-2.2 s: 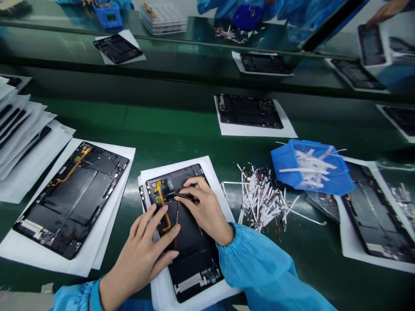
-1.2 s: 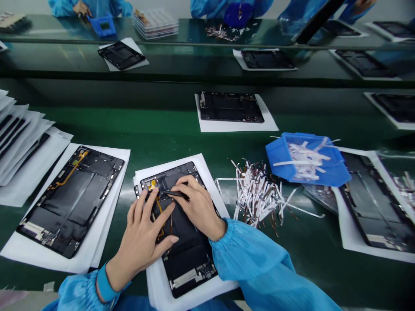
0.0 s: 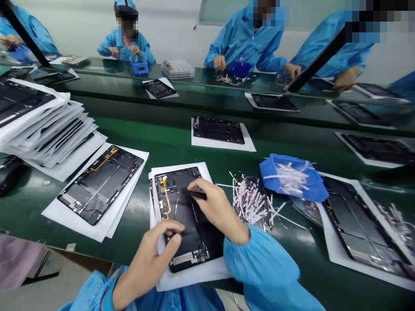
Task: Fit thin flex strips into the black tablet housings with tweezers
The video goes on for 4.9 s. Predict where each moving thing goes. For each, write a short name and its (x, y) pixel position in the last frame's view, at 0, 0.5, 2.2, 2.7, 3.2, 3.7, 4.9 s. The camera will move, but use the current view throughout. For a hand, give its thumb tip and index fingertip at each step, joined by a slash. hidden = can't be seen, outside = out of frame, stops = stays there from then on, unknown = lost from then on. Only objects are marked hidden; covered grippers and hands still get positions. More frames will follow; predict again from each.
black tweezers: (196, 194) outside (318, 172) (215, 223) (214, 223) (215, 224) hidden
thin black flex strip: hidden (200, 251) hidden (196, 212) stops
left hand: (178, 233)/(185, 232) (209, 269)/(205, 268) unknown
right hand: (195, 195)/(189, 196) (215, 288)/(207, 279) (312, 162)/(305, 167) (216, 215)/(211, 209) (216, 214)/(210, 207) (216, 213)/(210, 206) (201, 202)/(186, 189)

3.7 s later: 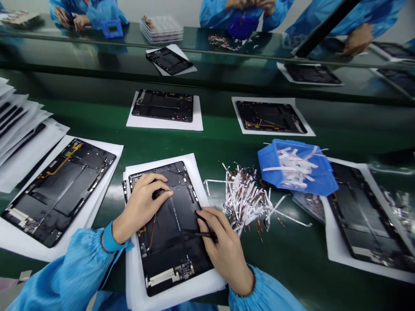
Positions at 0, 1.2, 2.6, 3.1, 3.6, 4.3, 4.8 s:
black tweezers: (200, 234) hidden hidden hidden hidden (208, 227) (202, 223)
black tablet housing: (169, 226) (170, 228) (31, 47) (29, 69) (26, 89) stops
white paper sheet: (171, 229) (171, 231) (32, 50) (30, 72) (28, 91) stops
black tablet housing: (163, 106) (163, 106) (163, 106) (163, 106) (151, 143) (134, 198) (149, 259)
white paper sheet: (165, 111) (165, 111) (165, 111) (165, 111) (161, 145) (151, 210) (162, 259)
left hand: (169, 190)/(170, 192) (149, 170)/(150, 163) outside unknown
right hand: (202, 220)/(195, 212) (184, 208)/(165, 193) (220, 178)/(207, 177) unknown

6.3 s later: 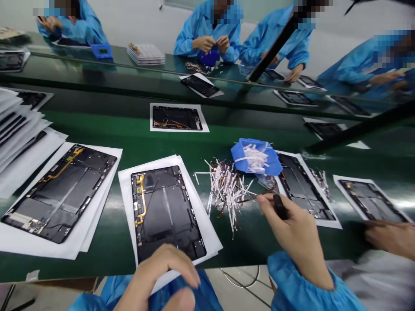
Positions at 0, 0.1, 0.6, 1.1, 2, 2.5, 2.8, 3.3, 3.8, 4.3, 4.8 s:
black tweezers: (279, 206) (277, 216) (210, 265) (204, 245) (182, 227) (172, 230) (167, 229) (166, 229) (166, 229) (165, 231) (143, 239)
thin copper flex strip: (245, 200) (240, 203) (167, 215) (162, 209) (163, 228) (156, 212) (154, 212) (155, 212) (153, 211) (151, 212) (125, 257)
left hand: (188, 278)/(193, 275) (195, 267)/(202, 256) (177, 229)/(185, 234) (172, 221)/(177, 225) (151, 248)/(160, 235) (130, 239)/(135, 240) (134, 238)/(135, 241) (134, 235)/(135, 241) (135, 236)/(135, 241) (134, 239)/(138, 237) (123, 273)/(135, 258)
right hand: (258, 198)/(259, 202) (255, 205)/(255, 208) (200, 247)/(182, 259) (182, 246)/(186, 246) (168, 229)/(171, 227) (154, 229)/(158, 232) (150, 227)/(153, 231) (150, 228)/(152, 231) (150, 229)/(151, 232) (149, 230)/(150, 232) (139, 237)/(143, 238)

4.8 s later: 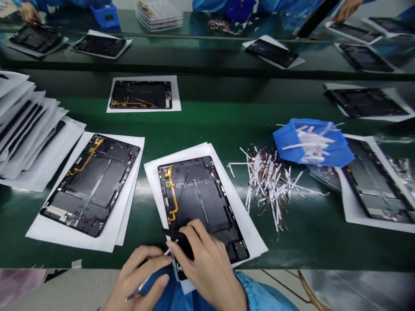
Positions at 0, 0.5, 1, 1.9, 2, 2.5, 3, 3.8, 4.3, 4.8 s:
black tweezers: (180, 239) (197, 257) (208, 261) (383, 223) outside (241, 218) (200, 231) (204, 200) (200, 195) (198, 195)
thin copper flex strip: (162, 257) (175, 254) (193, 265) hidden hidden hidden hidden (184, 219) (184, 216) (183, 216)
left hand: (161, 272)/(172, 258) (169, 259)/(168, 255) (186, 256)/(191, 258) (175, 245)/(190, 236) (173, 244)/(183, 229) (172, 283)/(173, 215) (161, 289)/(161, 212) (159, 275)/(174, 232) (162, 284)/(176, 235) (162, 282)/(176, 233)
right hand: (175, 237)/(179, 238) (186, 244)/(184, 253) (194, 252)/(190, 258) (321, 192)/(305, 195) (386, 141)/(361, 142) (235, 204)/(226, 196) (188, 222)/(179, 213) (188, 201)/(189, 200) (187, 196)/(187, 197) (186, 195)/(186, 196)

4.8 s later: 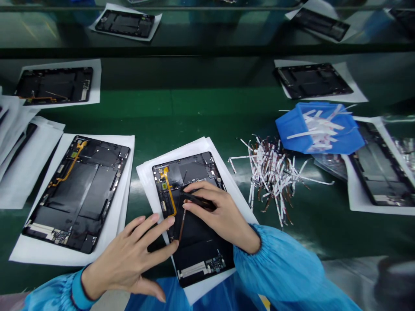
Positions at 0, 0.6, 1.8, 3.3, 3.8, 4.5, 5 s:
black tweezers: (198, 200) (195, 202) (193, 191) (204, 171) (201, 173) (199, 177) (223, 233)
thin copper flex strip: (182, 224) (182, 221) (182, 219) (183, 207) (182, 213) (184, 229) (184, 229)
left hand: (165, 297)/(176, 241) (170, 265)/(182, 238) (175, 237)/(183, 210) (178, 219)/(183, 193) (179, 210)/(187, 188) (192, 270)/(198, 255) outside/(246, 303)
right hand: (184, 202)/(185, 203) (187, 200)/(184, 201) (186, 193)/(183, 192) (198, 170)/(190, 170) (198, 173)/(189, 172) (192, 182)/(193, 181) unknown

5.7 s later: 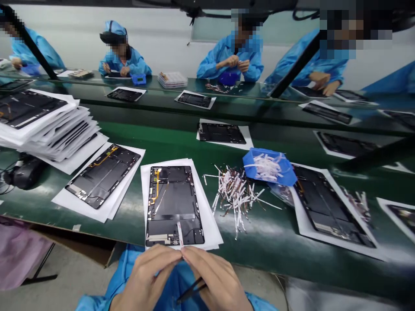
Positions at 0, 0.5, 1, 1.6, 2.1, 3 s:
black tweezers: (191, 290) (213, 189) (285, 154) (190, 213) stops
thin black flex strip: (180, 235) (175, 234) (169, 232) (179, 202) stops
white backing strip: (180, 235) (196, 199) (258, 163) hidden hidden hidden
right hand: (201, 266)/(183, 255) (211, 184)/(205, 186) (273, 147)/(273, 153) (195, 205)/(187, 201) (196, 207)/(188, 201) (192, 203)/(188, 199)

